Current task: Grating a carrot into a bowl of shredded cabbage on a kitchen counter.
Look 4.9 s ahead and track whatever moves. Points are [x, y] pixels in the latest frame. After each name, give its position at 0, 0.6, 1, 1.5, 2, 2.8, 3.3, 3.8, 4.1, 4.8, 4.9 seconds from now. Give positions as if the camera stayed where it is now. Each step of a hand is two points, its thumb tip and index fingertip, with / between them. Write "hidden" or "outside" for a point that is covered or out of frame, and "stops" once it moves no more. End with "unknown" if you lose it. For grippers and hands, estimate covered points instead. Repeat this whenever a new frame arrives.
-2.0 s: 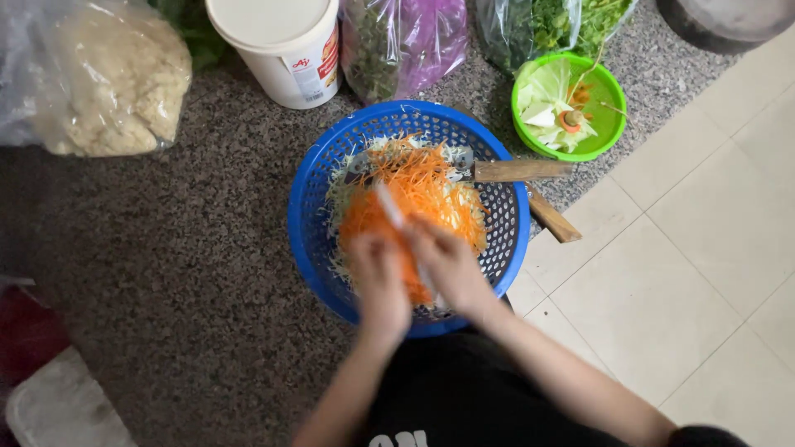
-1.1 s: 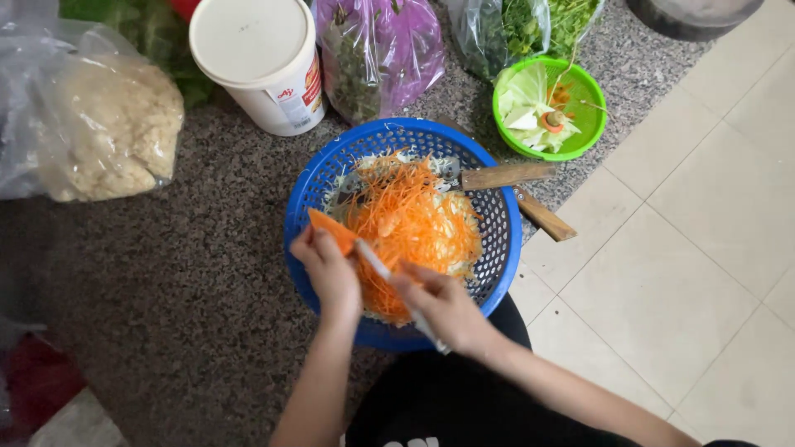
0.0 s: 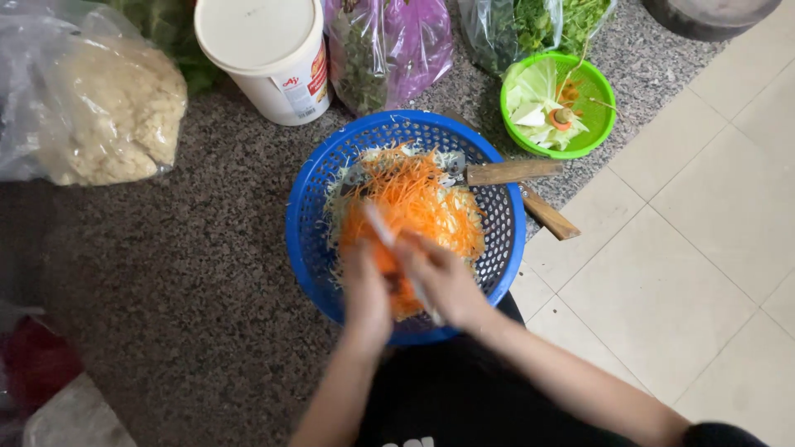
orange carrot piece: [383, 258] [360, 234] [398, 253] [386, 244] [378, 237] [386, 243] [341, 228] [373, 230] [407, 246] [399, 246] [355, 226]
white handheld grater: [401, 261] [407, 280] [420, 255] [411, 259] [396, 244] [406, 260] [405, 291] [423, 260] [407, 214] [418, 244] [405, 274]
left hand: [353, 245]/[368, 239] [345, 232]/[365, 229] [364, 226]/[388, 225] [368, 231]/[378, 227] [362, 225]/[372, 228] [366, 225]/[369, 221] [320, 209]/[344, 222] [351, 218]/[375, 219] [384, 228]/[397, 231] [376, 226]/[389, 227] [353, 218]/[377, 216]
right hand: [404, 247]/[402, 231] [418, 266]/[412, 251] [419, 245]/[413, 236] [415, 254]/[410, 240] [398, 234]/[397, 221] [409, 255]/[408, 240] [409, 280]/[408, 265] [426, 252]/[420, 236] [407, 218]/[410, 197] [416, 240]/[410, 233] [415, 260]/[409, 246]

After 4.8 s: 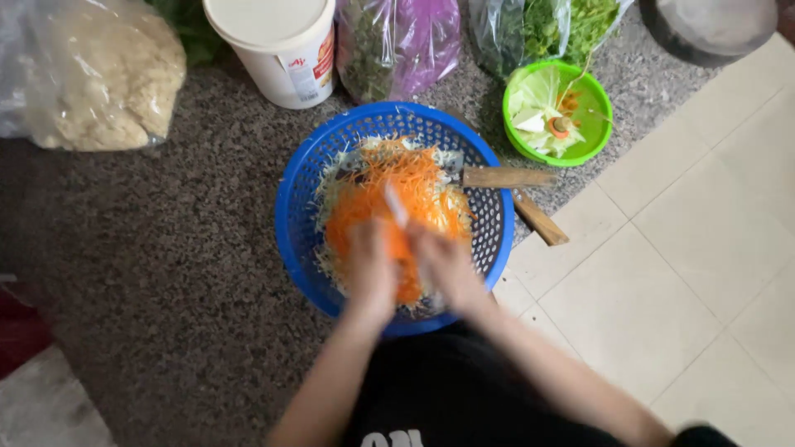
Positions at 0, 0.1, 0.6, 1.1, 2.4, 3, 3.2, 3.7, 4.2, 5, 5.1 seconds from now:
orange carrot piece: [394, 242] [351, 219] [379, 231] [385, 243] [363, 237] [390, 249] [398, 254] [343, 219] [353, 219] [396, 250] [351, 225]
white handheld grater: [412, 242] [398, 271] [408, 251] [405, 251] [388, 260] [405, 251] [412, 252] [399, 283] [406, 276] [402, 233] [389, 275]
left hand: [372, 221]/[385, 223] [350, 211]/[374, 211] [366, 213]/[383, 215] [363, 221]/[374, 224] [347, 218]/[364, 220] [371, 229]/[386, 227] [376, 235]/[390, 237] [348, 211]/[372, 212] [339, 210]/[354, 211] [373, 231]/[382, 233] [343, 218]/[356, 219]
right hand: [411, 238]/[405, 231] [409, 257]/[403, 244] [413, 249]/[403, 241] [410, 243]/[403, 234] [393, 257]/[396, 235] [407, 250]/[402, 240] [415, 243]/[411, 233] [410, 268]/[410, 250] [408, 266]/[407, 252] [406, 238]/[406, 215] [396, 264]/[395, 240]

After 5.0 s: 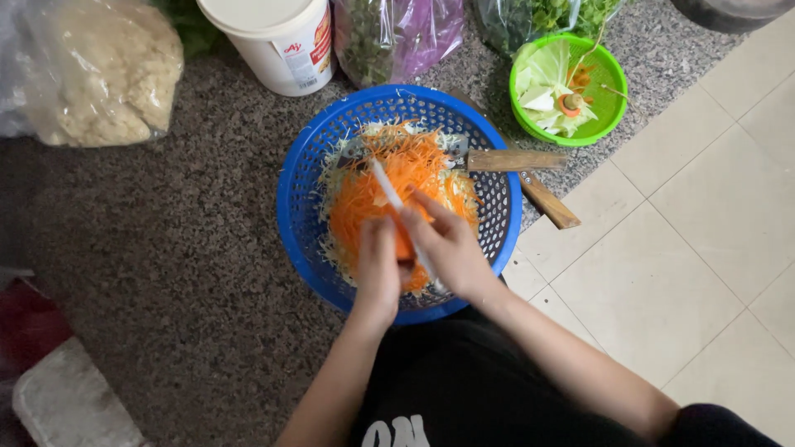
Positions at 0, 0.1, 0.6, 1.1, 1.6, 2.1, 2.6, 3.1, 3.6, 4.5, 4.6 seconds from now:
orange carrot piece: [400, 238] [354, 215] [410, 253] [389, 243] [365, 215] [411, 241] [414, 243] [370, 212] [370, 215] [389, 239] [353, 219]
white handheld grater: [405, 221] [393, 264] [412, 230] [409, 253] [407, 263] [421, 239] [425, 237] [412, 264] [433, 242] [409, 255] [397, 274]
left hand: [376, 219]/[385, 222] [345, 208]/[358, 209] [384, 231]/[400, 234] [375, 223]/[391, 221] [362, 198]/[389, 204] [389, 226]/[395, 232] [389, 222]/[405, 230] [373, 213]/[395, 212] [344, 201]/[371, 210] [366, 225]/[374, 223] [347, 216]/[359, 214]
right hand: [409, 226]/[409, 203] [400, 253]/[398, 229] [412, 237]/[413, 218] [413, 241]/[414, 223] [410, 253]/[415, 233] [421, 244]/[420, 226] [420, 234]/[417, 219] [419, 251]/[420, 233] [434, 237]/[430, 221] [409, 248]/[409, 226] [405, 262]/[405, 238]

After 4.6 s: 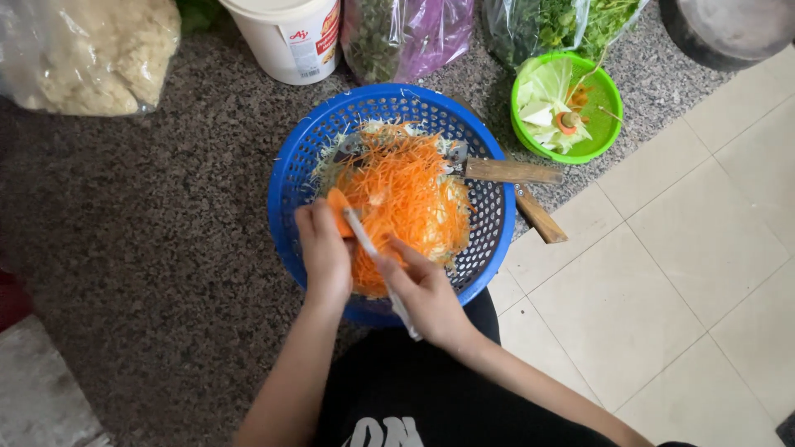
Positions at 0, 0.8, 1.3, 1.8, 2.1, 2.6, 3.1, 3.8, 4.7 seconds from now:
orange carrot piece: [340, 212] [364, 224] [402, 239] [403, 241] [408, 240] [365, 209] [336, 205] [393, 245] [366, 235]
white handheld grater: [381, 271] [397, 266] [414, 236] [418, 243] [422, 238] [406, 261] [419, 246] [403, 240] [429, 242]
left hand: [335, 209]/[347, 207] [348, 207]/[359, 207] [372, 215]/[377, 219] [377, 221]/[385, 220] [382, 214]/[388, 215] [359, 202]/[379, 204] [297, 187]/[338, 192] [367, 225]/[374, 224] [346, 216]/[371, 219]
right hand: [391, 259]/[392, 236] [403, 256]/[400, 235] [411, 241]/[404, 233] [417, 236]/[410, 232] [419, 234]/[410, 231] [412, 250]/[409, 235] [421, 239]/[414, 225] [401, 245]/[408, 226] [432, 231]/[416, 220]

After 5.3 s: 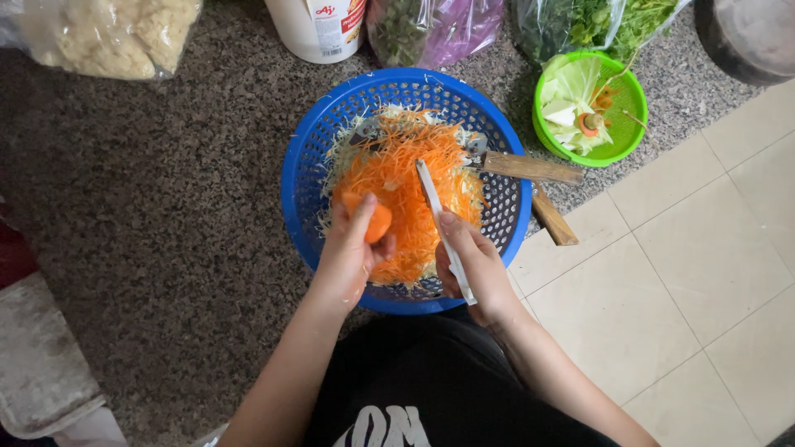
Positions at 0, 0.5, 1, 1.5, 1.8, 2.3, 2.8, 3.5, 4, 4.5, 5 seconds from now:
orange carrot piece: [373, 219] [382, 200] [384, 216] [393, 230] [388, 228] [366, 213] [383, 219] [317, 193] [522, 127] [591, 98] [610, 102]
white handheld grater: [445, 230] [441, 234] [422, 243] [403, 226] [394, 223] [396, 254] [406, 242] [421, 240] [446, 260] [493, 236] [513, 198]
left hand: [364, 197]/[374, 199] [361, 209]/[389, 204] [367, 201]/[386, 216] [374, 209]/[390, 209] [369, 204]/[376, 203] [358, 190]/[371, 191] [375, 196]/[384, 194] [297, 181]/[319, 189] [500, 114]/[513, 129] [585, 86]/[581, 100] [403, 113]/[390, 101]
right hand: [448, 216]/[433, 234] [444, 219]/[426, 234] [425, 231]/[413, 220] [407, 220]/[411, 197] [400, 220]/[404, 195] [404, 246]/[410, 223] [410, 237]/[412, 216] [431, 267]/[440, 238] [471, 283]/[470, 240] [528, 250]/[517, 221] [540, 205]/[535, 189]

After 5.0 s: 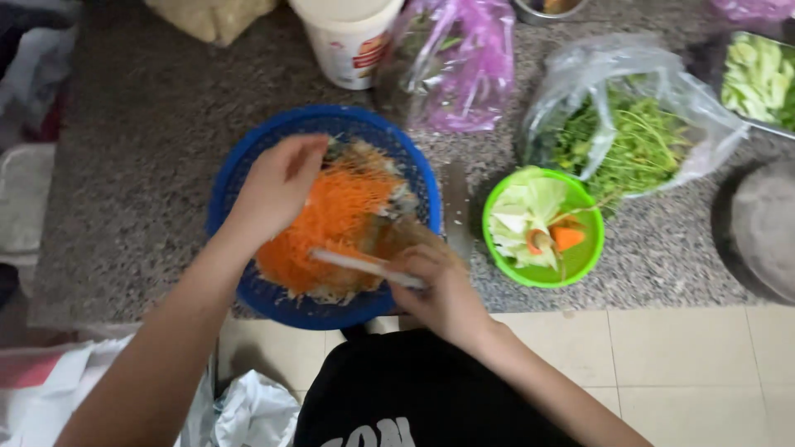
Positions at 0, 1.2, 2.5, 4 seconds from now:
white handheld grater: [369, 268] [423, 184] [313, 215] [418, 190]
left hand: [317, 153]/[322, 141] [237, 201]/[249, 183] [300, 227]/[324, 221] [256, 234]/[253, 212]
right hand: [393, 288]/[391, 271] [457, 175]/[454, 179] [336, 277]/[331, 277] [423, 219]/[436, 173]

